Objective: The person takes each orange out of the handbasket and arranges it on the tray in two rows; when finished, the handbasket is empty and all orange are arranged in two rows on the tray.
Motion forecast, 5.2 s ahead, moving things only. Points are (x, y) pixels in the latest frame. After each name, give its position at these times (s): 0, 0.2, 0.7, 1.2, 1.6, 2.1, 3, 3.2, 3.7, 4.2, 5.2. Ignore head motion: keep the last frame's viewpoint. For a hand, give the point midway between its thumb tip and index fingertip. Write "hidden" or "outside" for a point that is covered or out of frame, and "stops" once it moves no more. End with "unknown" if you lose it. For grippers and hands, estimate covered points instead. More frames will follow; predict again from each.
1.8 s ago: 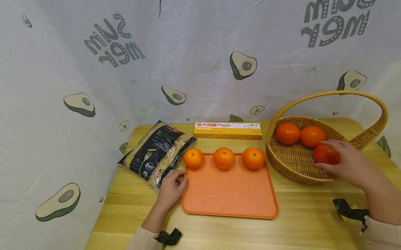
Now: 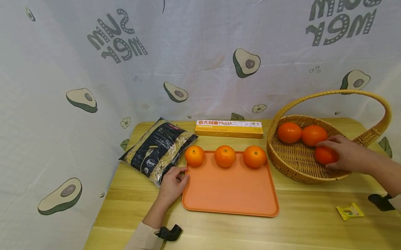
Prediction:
orange: (326, 154) (326, 154) (326, 155) (318, 153) (312, 151) (305, 151) (287, 156) (282, 158) (268, 163) (251, 168) (217, 185)
right hand: (333, 159) (334, 158) (331, 158) (324, 156) (318, 154) (311, 153) (293, 158) (286, 161) (269, 166) (254, 170) (221, 186)

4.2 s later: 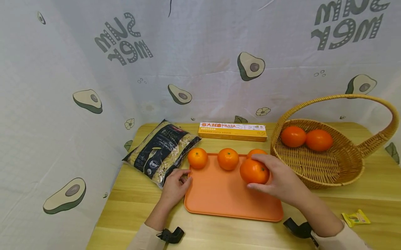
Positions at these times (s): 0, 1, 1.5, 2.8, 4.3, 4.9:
orange: (254, 172) (220, 188) (204, 197) (197, 199) stops
right hand: (257, 174) (224, 189) (206, 200) (200, 201) (269, 170) (299, 161)

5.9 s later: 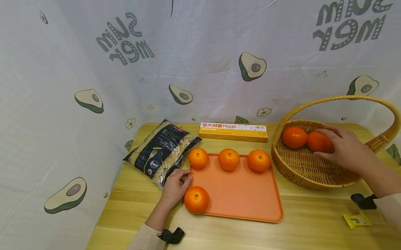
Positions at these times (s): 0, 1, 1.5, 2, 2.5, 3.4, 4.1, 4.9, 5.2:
orange: (320, 141) (318, 141) (318, 141) (318, 141) (320, 141) (320, 142) (316, 145) (300, 151) (295, 154)
right hand: (326, 144) (324, 143) (324, 142) (325, 142) (327, 143) (327, 143) (324, 146) (311, 154) (305, 157)

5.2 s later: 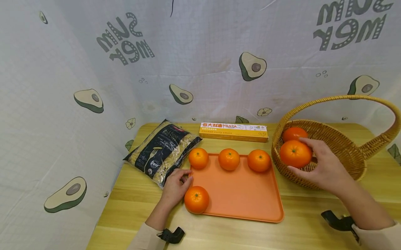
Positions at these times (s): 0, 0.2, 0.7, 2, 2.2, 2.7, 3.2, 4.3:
orange: (295, 154) (290, 157) (277, 164) (241, 188) (237, 192) (231, 198) (230, 202) (229, 202)
right hand: (305, 157) (298, 160) (283, 167) (249, 190) (244, 195) (238, 200) (236, 204) (241, 200)

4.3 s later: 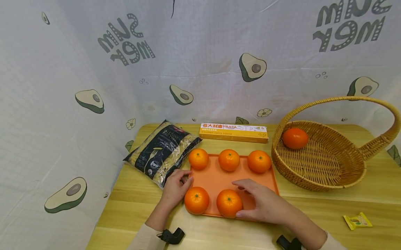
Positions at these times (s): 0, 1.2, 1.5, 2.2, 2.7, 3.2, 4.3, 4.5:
right hand: (241, 200) (289, 165) (296, 158) (310, 142) (305, 134) (299, 135) stops

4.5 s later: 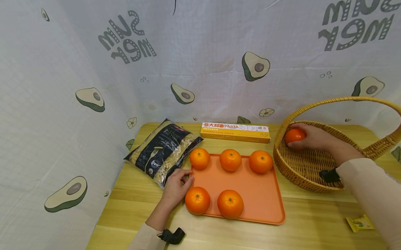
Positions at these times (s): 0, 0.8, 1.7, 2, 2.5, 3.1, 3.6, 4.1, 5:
orange: (295, 137) (295, 138) (298, 139) (299, 142) (301, 145) (302, 149) (298, 152) (293, 157) (279, 171)
right hand: (299, 136) (298, 138) (303, 139) (303, 142) (305, 146) (306, 150) (304, 152) (296, 159) (284, 173)

